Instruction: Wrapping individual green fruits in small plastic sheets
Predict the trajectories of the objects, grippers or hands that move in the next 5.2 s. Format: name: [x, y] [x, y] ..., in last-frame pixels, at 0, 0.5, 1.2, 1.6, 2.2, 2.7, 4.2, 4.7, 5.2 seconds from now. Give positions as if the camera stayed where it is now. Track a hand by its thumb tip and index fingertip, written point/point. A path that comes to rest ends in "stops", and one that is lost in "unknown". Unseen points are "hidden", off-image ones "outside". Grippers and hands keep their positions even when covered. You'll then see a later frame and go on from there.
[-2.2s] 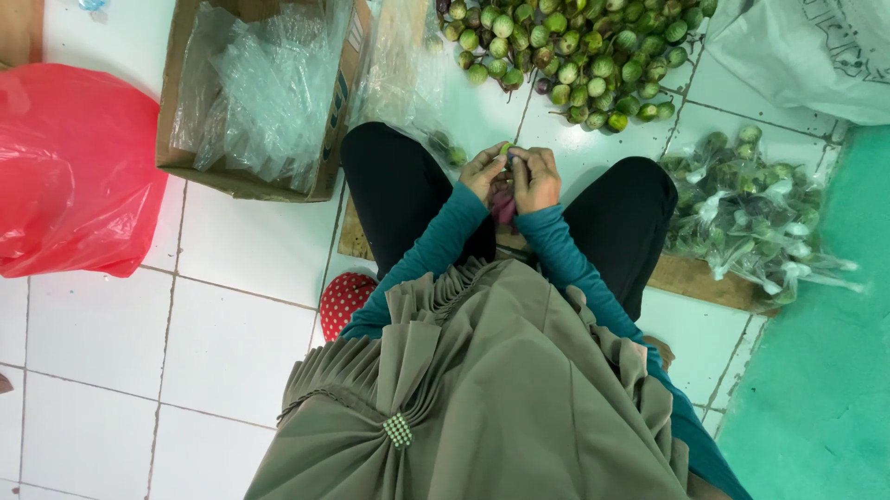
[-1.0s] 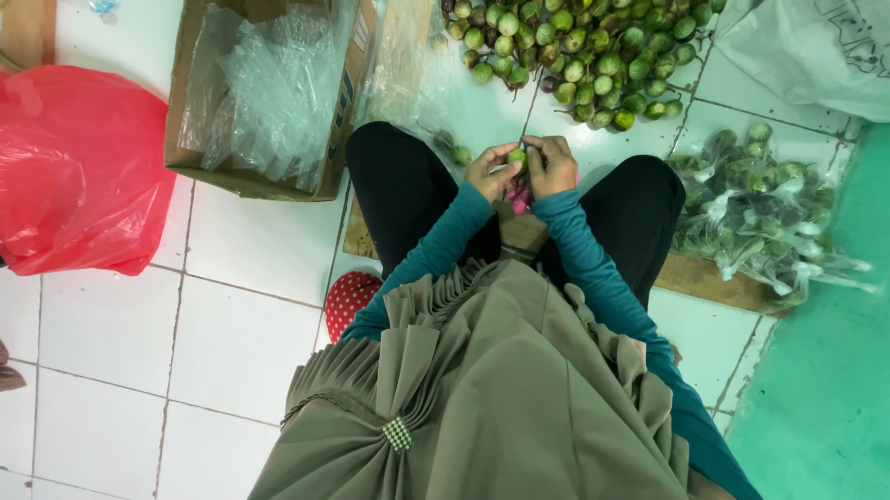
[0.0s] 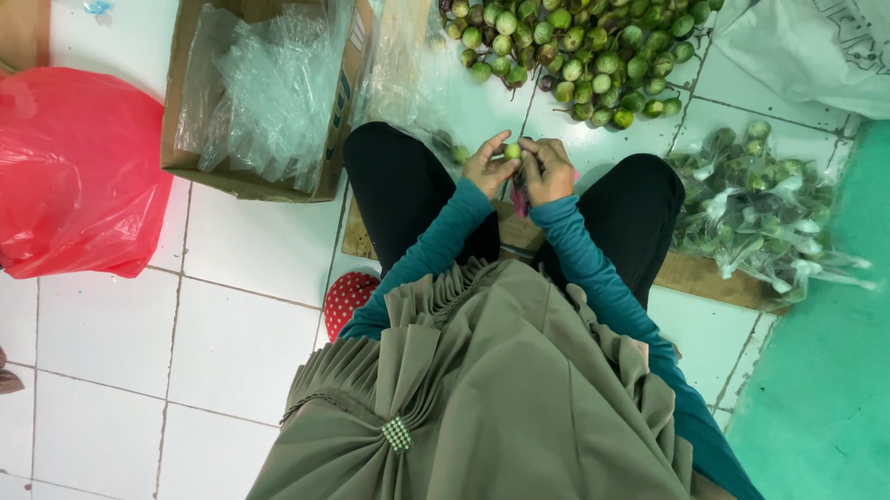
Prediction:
yellow-green round fruit: [512, 150] [506, 156] [506, 164] [500, 169] [499, 173] [514, 167] [514, 186] [509, 188] [510, 194]
pink patterned cloth: [520, 193] [519, 186] [510, 200] [510, 200] [508, 206] [507, 204] [515, 214] [508, 213] [531, 203]
left hand: [516, 159]/[509, 134] [512, 164]/[503, 142] [514, 167]/[511, 138] [508, 169]/[505, 133] [509, 180]/[501, 128] [519, 171]/[508, 150] [508, 179]/[509, 156] [508, 171]/[509, 167] [511, 183]/[505, 176]
right hand: [526, 150]/[521, 139] [530, 147]/[531, 131] [515, 153]/[516, 150] [505, 161]/[506, 155] [504, 165]/[507, 158] [527, 150]/[527, 148] [519, 153]/[521, 148] [515, 164]/[517, 159] [542, 167]/[541, 168]

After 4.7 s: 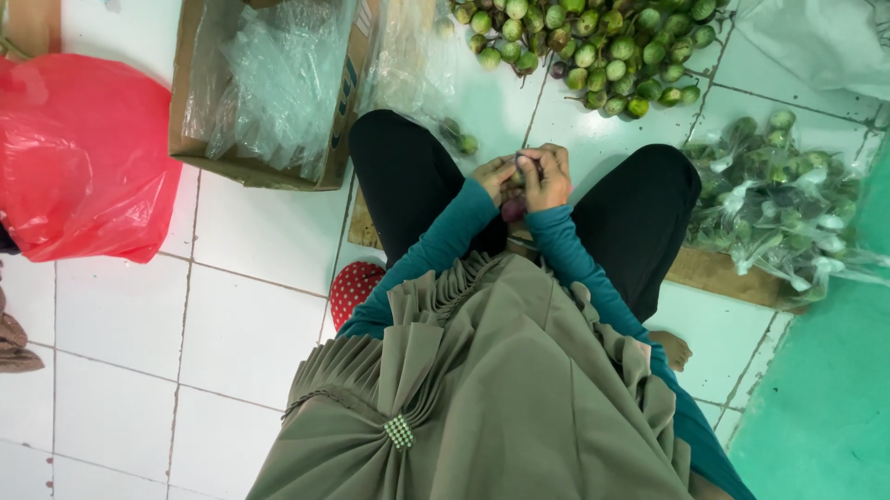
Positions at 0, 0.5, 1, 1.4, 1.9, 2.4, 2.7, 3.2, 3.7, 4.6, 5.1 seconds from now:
yellow-green round fruit: [517, 178] [519, 184] [505, 182] [517, 142] [507, 127] [519, 127] hidden hidden hidden hidden hidden
pink patterned cloth: [515, 204] [538, 193] [522, 206] [534, 202] stops
small clear plastic bag with fruit: [459, 135] [459, 135] [459, 135] [463, 124] [505, 150] [515, 140] [511, 143] [504, 151] [503, 155] [571, 166] [565, 184]
left hand: [517, 160]/[518, 157] [520, 173]/[514, 166] [423, 128]/[412, 106] [485, 126]/[487, 120] [506, 155]/[504, 154] [509, 155]/[507, 153] [505, 158]/[505, 154] [488, 143]/[488, 143] [507, 168]/[475, 106] [580, 195]/[574, 199] [580, 211]/[569, 207]
right hand: [523, 153]/[524, 148] [551, 157]/[551, 157] [519, 158]/[510, 166] [544, 131]/[535, 132] [515, 110]/[527, 126] [526, 109]/[537, 120] [503, 132]/[516, 144] [514, 145]/[519, 142] [508, 150]/[510, 151] [566, 142]/[575, 149] [558, 155]/[569, 146]

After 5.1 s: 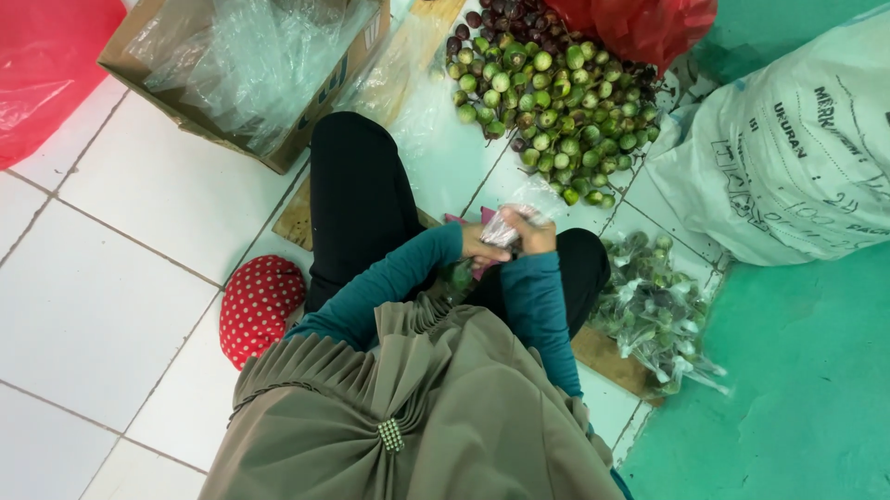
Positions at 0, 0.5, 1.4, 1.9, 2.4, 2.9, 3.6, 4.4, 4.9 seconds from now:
small clear plastic bag with fruit: [498, 239] [490, 234] [490, 246] [494, 247] [492, 256] [473, 279] [484, 257] stops
left hand: [507, 262]/[498, 256] [503, 225]/[492, 242] [507, 243]/[498, 259] [502, 232]/[497, 257] [502, 248]/[494, 263] [498, 270]/[484, 280] [503, 240]/[512, 217] [501, 242]/[491, 237] [491, 230]/[487, 232]
right hand: [501, 208]/[510, 205] [502, 218]/[501, 223] [509, 219]/[511, 228] [540, 214]/[532, 227] [560, 220]/[560, 217] [491, 269]/[495, 258] [505, 241]/[499, 245] [500, 238]/[504, 236] [495, 242]/[516, 223]

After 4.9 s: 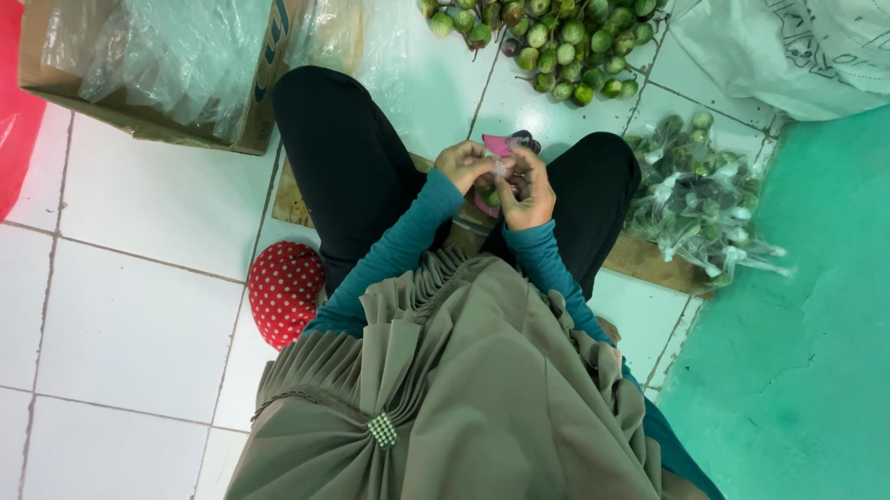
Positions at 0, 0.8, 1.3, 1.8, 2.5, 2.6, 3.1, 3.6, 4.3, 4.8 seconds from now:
pink patterned cloth: [506, 153] [506, 153] [506, 153] [506, 153] [506, 153] [506, 153] [504, 175] [485, 155] [489, 155] [471, 156]
small clear plastic bag with fruit: [494, 186] [506, 191] [651, 172] [637, 224] [650, 202] [642, 190] hidden hidden hidden hidden
left hand: [494, 158]/[491, 162] [506, 183]/[517, 169] [604, 211]/[639, 185] [608, 222]/[640, 200] [621, 213]/[641, 197] [624, 210]/[637, 194] [503, 172]/[475, 168] [464, 124]/[461, 122] [472, 118]/[483, 120] [438, 99]/[447, 102]
right hand: [499, 176]/[518, 150] [517, 171]/[520, 163] [678, 177]/[681, 167] [659, 218]/[663, 210] [690, 212]/[687, 191] [676, 190]/[671, 171] [533, 151]/[541, 125] [514, 165]/[538, 131] [521, 156]/[518, 168] [506, 191]/[508, 187]

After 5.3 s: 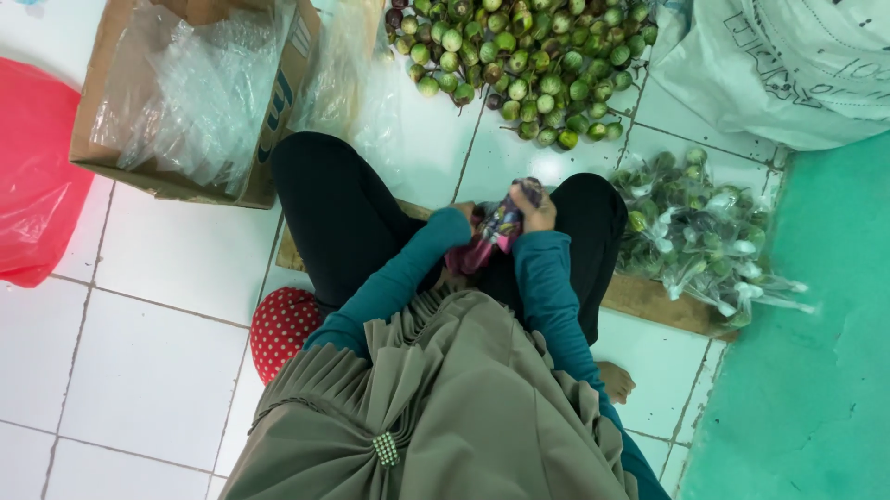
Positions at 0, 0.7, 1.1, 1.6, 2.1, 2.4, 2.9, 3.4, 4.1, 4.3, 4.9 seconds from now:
pink patterned cloth: [496, 226] [466, 244] [468, 239] [473, 236] [459, 247] [463, 242] [466, 242] [462, 246] [462, 247] [459, 252] [457, 254]
pale green round fruit: hidden hidden hidden [461, 172] [460, 193] [469, 198] [463, 195] [452, 199] stops
left hand: [475, 223]/[477, 215] [499, 126]/[505, 105] [502, 126]/[505, 105] [466, 176]/[455, 161] [458, 188]/[459, 179] [473, 194]/[472, 182] [470, 191]/[459, 169] [462, 178]/[454, 174] [466, 209]/[459, 176] [461, 208]/[451, 175] [471, 203]/[464, 184]
right hand: [507, 187]/[518, 188] [459, 210]/[468, 200] [465, 204]/[474, 198] [476, 190]/[488, 189] [467, 212]/[468, 190] [480, 208]/[477, 183] [481, 210]/[479, 184] [469, 215]/[462, 193] [481, 212]/[469, 188] [474, 217]/[461, 195] [474, 218]/[467, 194]

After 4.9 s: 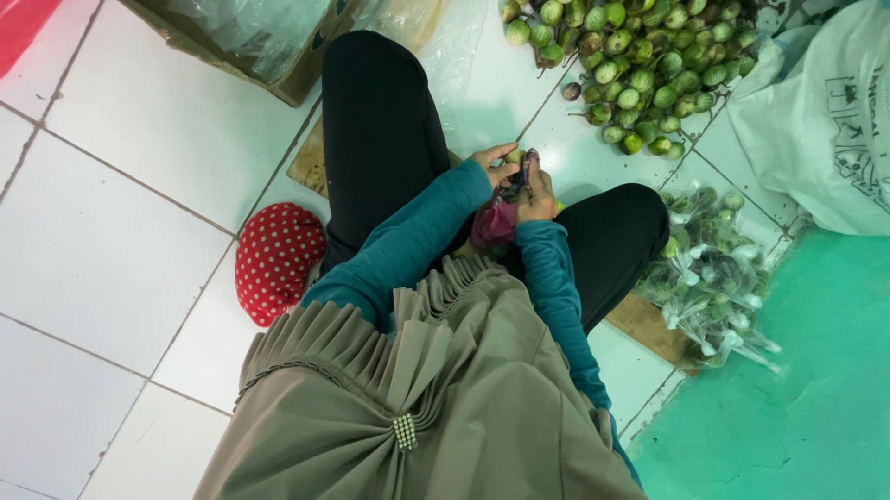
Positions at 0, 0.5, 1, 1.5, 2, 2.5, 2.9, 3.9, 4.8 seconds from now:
pale green round fruit: [512, 157] [516, 157] [514, 160] [515, 162] [519, 171] [518, 175] [517, 170] [501, 176] [516, 190]
left hand: [521, 164]/[518, 142] [519, 168]/[521, 144] [516, 167]/[519, 147] [522, 168]/[523, 150] [526, 177]/[522, 160] [522, 182]/[522, 159] [519, 185]/[517, 153] [511, 181]/[515, 150] [519, 185]/[515, 168]
right hand: [527, 181]/[532, 154] [532, 185]/[534, 156] [525, 192]/[524, 164] [525, 193]/[529, 162] [531, 195]/[538, 163] [534, 192]/[537, 160] [534, 189]/[537, 159] [525, 198]/[519, 172] [534, 192]/[528, 169]

